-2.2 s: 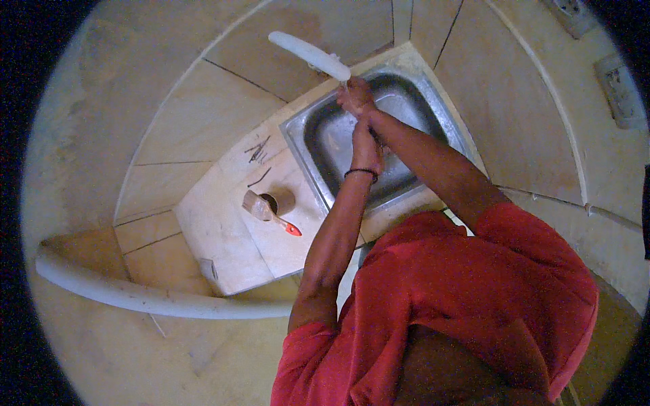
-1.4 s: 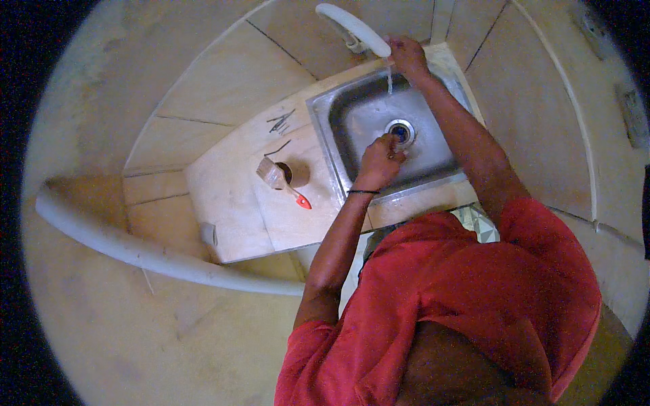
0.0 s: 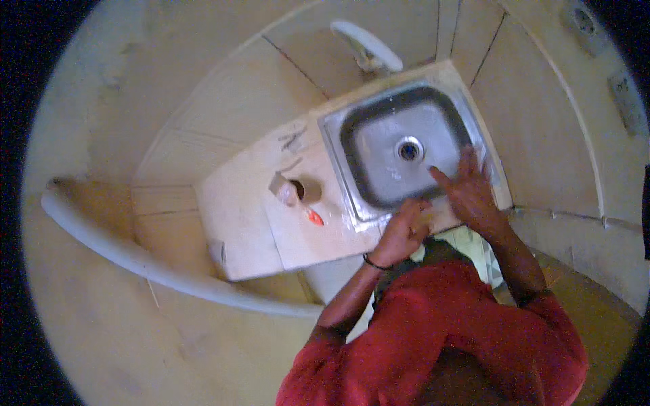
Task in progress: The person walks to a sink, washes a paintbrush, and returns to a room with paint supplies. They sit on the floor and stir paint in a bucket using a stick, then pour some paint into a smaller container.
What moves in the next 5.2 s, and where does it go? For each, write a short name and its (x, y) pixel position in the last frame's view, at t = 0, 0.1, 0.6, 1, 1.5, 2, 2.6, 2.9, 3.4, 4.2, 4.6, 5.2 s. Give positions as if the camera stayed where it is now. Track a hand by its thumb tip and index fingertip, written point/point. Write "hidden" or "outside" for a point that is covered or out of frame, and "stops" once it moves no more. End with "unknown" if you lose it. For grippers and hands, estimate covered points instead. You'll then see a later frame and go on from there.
wooden paintbrush with orange handle tip: (294, 197) (294, 197) (294, 197) (294, 197) (293, 197) (437, 266) (466, 394) outside outside outside outside outside
paint-stained plastic cup: (295, 191) (295, 191) (295, 191) (295, 191) (299, 189) (324, 222) (454, 394) outside outside outside outside outside
left hand: (432, 222)/(428, 205) (424, 219)/(422, 201) (323, 293)/(318, 290) (291, 278)/(272, 274) (325, 196)/(295, 180) (345, 225)/(322, 196) (452, 375)/(470, 368) outside outside outside outside outside
right hand: (457, 238)/(451, 221) (455, 212)/(449, 197) (442, 195)/(438, 184) (429, 197)/(424, 182) (313, 208)/(320, 209) (439, 283)/(431, 276) (453, 391)/(454, 387) outside outside outside outside outside

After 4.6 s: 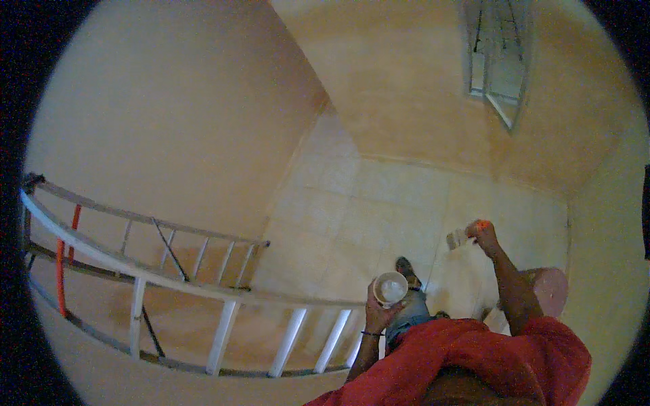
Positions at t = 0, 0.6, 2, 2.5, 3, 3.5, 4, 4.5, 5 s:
wooden paintbrush with orange handle tip: (465, 235) (432, 212) hidden hidden (289, 71) hidden hidden hidden hidden
paint-stained plastic cup: (390, 289) (309, 145) (280, 84) (245, 81) (222, 46) (229, 11) outside outside outside
left hand: (408, 303)/(386, 277) (333, 176)/(318, 162) (290, 106)/(288, 97) (257, 103)/(260, 89) (235, 68)/(242, 60) (246, 37)/(249, 24) (222, 18)/(228, 13) outside outside
right hand: (469, 232)/(470, 234) (434, 223)/(437, 223) (356, 132)/(360, 133) (322, 146)/(324, 146) (297, 86)/(301, 89) (263, 114)/(264, 118) (275, 30)/(278, 31) (245, 17)/(247, 19) (244, 1)/(246, 3)

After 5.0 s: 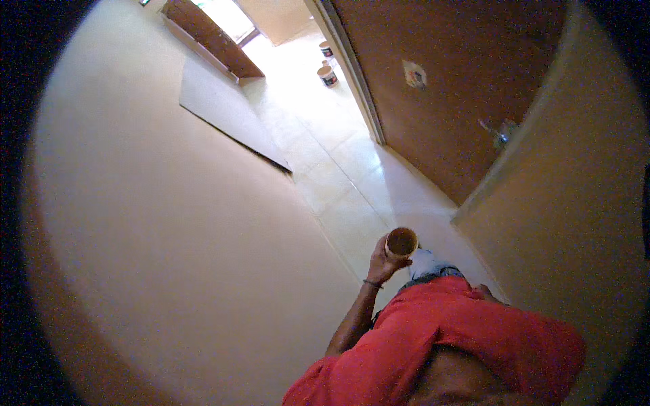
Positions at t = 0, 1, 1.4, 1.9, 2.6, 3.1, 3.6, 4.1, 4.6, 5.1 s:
wooden paintbrush with orange handle tip: hidden hidden hidden (336, 56) (327, 35) (335, 27) (329, 30) (348, 28) (364, 27) (363, 27)
paint-stained plastic cup: (401, 244) (276, 90) (277, 86) (278, 63) (310, 26) (322, 26) (340, 24) (363, 29) stops
left hand: (411, 265)/(395, 239) (288, 99)/(278, 93) (287, 92)/(279, 88) (285, 68)/(280, 66) (311, 32)/(311, 28) (323, 31)/(324, 29) (339, 30)/(342, 25) (363, 34)/(364, 29) (366, 38)/(367, 33) (330, 44)/(328, 44)
right hand: (467, 295)/(472, 295) (383, 172)/(390, 175) (357, 112)/(361, 114) (337, 62)/(338, 63) (325, 43)/(329, 45) (330, 35)/(336, 37) (320, 36)/(325, 41) (341, 34)/(342, 38) (360, 32)/(363, 36) (360, 35)/(366, 39)

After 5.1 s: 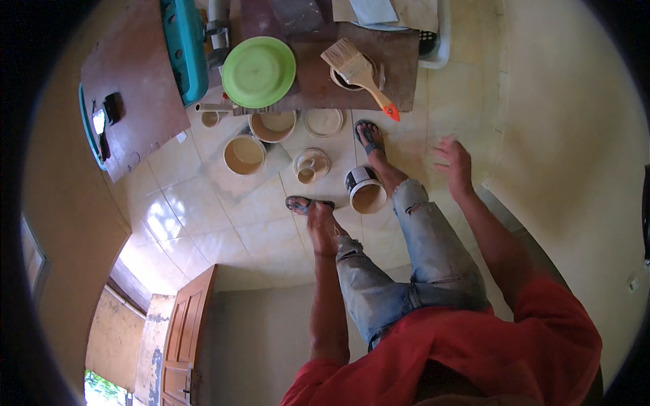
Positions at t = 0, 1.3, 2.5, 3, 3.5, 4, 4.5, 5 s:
white stirring pipe: (225, 109) (225, 109) (225, 109) (225, 109) (225, 109) (237, 105) (229, 82) (272, 103)
left hand: (334, 211)/(305, 204) (341, 360)/(346, 364) (266, 268)/(265, 260) (262, 258)/(256, 251) (283, 251)/(268, 250) (268, 240)/(278, 225) (311, 254)/(304, 240) (248, 228)/(243, 220)
right hand: (438, 145)/(441, 130) (390, 320)/(407, 309) (398, 166)/(391, 155) (389, 166)/(385, 153) (399, 144)/(394, 129) (252, 128)/(260, 112) (232, 103)/(238, 90) (264, 128)/(266, 119)

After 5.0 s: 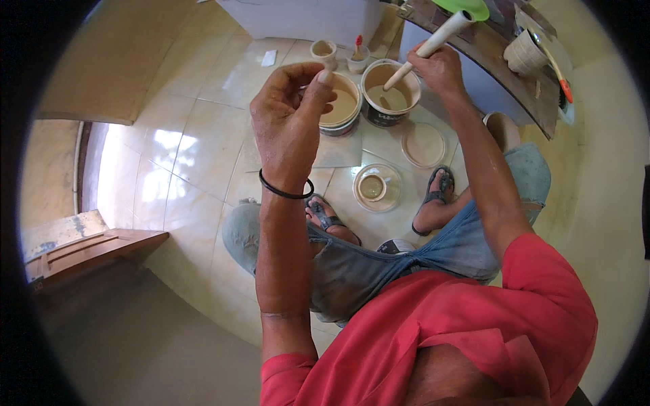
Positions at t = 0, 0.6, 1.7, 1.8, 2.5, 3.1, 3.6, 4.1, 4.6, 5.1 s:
white stirring pipe: (427, 50) (352, 75) (353, 70) (353, 68) (354, 101) (348, 101) (342, 94) (331, 106) (322, 114) (327, 111)
bucket of tan paint: (336, 104) (336, 104) (336, 104) (336, 104) (336, 104) (330, 104) (330, 113) (325, 133) (333, 133) (333, 133)
left hand: (325, 73)/(322, 70) (272, 60)/(272, 61) (283, 78)/(282, 78) (283, 82)/(282, 82) (321, 129)/(325, 129) (323, 126)/(325, 125) (322, 132)/(321, 130) (318, 154)/(319, 151) (313, 139)/(292, 132) (306, 166)/(320, 124)
right hand: (409, 55)/(414, 54) (333, 90)/(336, 85) (337, 91)/(340, 87) (337, 92)/(339, 89) (352, 104)/(356, 100) (353, 102)/(357, 103) (351, 102)/(355, 101) (344, 118)/(346, 116) (331, 134)/(332, 127) (333, 132)/(337, 128)

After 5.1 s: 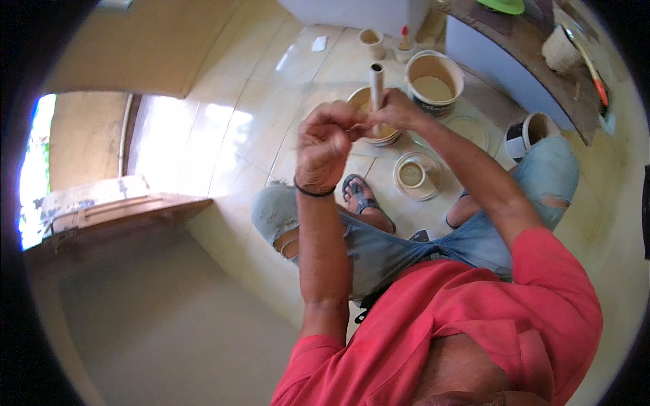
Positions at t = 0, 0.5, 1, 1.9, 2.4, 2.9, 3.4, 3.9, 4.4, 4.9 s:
white stirring pipe: (377, 95) (353, 99) (354, 108) (351, 119) (345, 117) stops
left hand: (334, 131)/(352, 97) (366, 99)/(359, 93) (372, 117)/(368, 115) (372, 114)/(372, 111) (368, 114)/(367, 112) (367, 115)/(366, 111) (370, 115)/(369, 112) (372, 112)/(371, 111) (371, 109)/(370, 107) (366, 110)/(365, 106)
right hand: (376, 112)/(381, 110) (394, 151)/(395, 134) (434, 217)/(432, 211) (442, 199)/(442, 193) (441, 197)/(438, 191) (441, 196)/(437, 189) (442, 195)/(438, 188) (441, 196)/(438, 188) (441, 196)/(437, 188) (445, 193)/(444, 187)

